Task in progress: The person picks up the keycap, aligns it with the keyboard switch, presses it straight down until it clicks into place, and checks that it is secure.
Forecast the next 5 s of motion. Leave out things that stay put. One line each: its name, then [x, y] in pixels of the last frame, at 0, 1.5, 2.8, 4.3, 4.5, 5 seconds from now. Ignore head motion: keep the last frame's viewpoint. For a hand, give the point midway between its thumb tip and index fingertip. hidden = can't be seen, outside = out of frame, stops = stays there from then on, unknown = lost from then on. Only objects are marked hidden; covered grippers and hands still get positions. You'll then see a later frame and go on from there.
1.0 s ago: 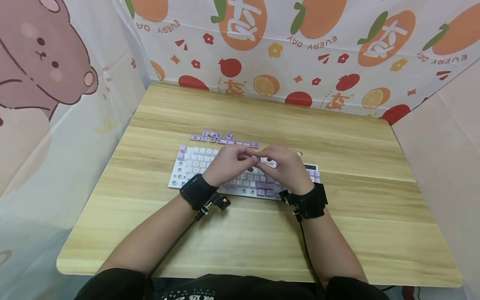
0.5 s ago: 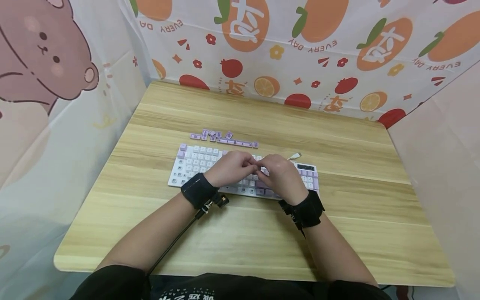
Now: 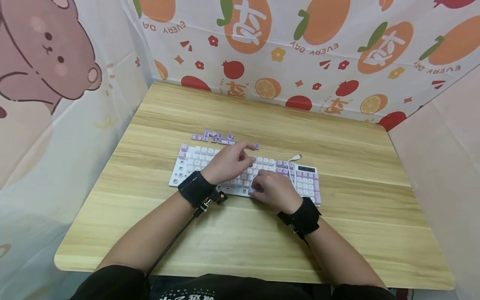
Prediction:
long purple spacebar keycap: [227, 142] [227, 142] [227, 142] [248, 143] [253, 139] [259, 138]
left hand: [244, 154] [243, 159] [229, 145] [229, 142] [235, 142] [245, 137]

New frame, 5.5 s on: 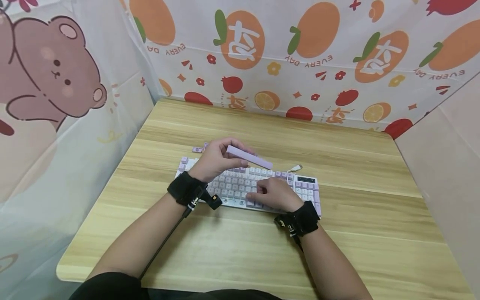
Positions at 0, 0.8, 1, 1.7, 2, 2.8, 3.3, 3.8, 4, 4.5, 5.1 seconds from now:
long purple spacebar keycap: [250, 157] [246, 164] [247, 169] [236, 180] [227, 182] [213, 195] stops
left hand: [235, 158] [229, 166] [233, 170] [223, 182] [208, 185] [190, 196] stops
right hand: [242, 199] [249, 166] [240, 171] [228, 183] [218, 186] [211, 199] stops

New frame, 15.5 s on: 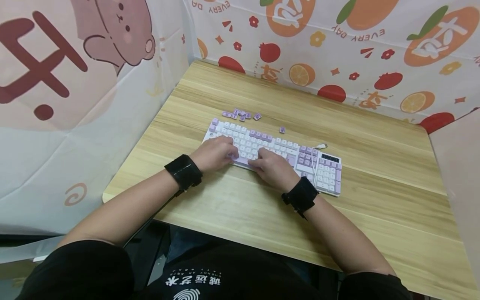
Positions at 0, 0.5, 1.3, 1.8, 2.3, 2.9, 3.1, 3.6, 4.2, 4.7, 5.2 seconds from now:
left hand: [222, 161] [221, 164] [221, 159] [222, 162] [230, 158] [230, 161] [233, 158] [245, 145] [264, 126] [273, 137] [269, 139]
right hand: [236, 166] [236, 168] [236, 167] [240, 159] [263, 126] [268, 132] [267, 132] [263, 123] [273, 129] [274, 128] [271, 135]

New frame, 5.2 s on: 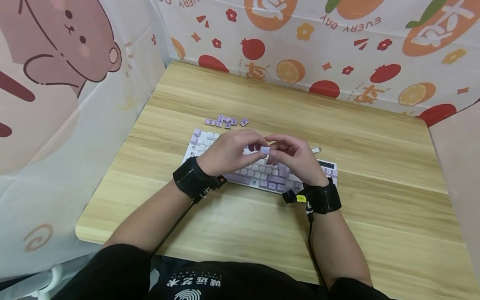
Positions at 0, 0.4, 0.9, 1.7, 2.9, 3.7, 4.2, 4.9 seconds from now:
small purple keycap: [265, 151] [264, 154] [253, 158] [262, 161] [253, 180] [253, 183] hidden hidden
left hand: [253, 152] [251, 154] [241, 157] [241, 156] [242, 163] [241, 163] [241, 163] [199, 127]
right hand: [255, 146] [252, 148] [242, 158] [248, 163] [239, 183] [244, 179] [244, 180] [243, 176]

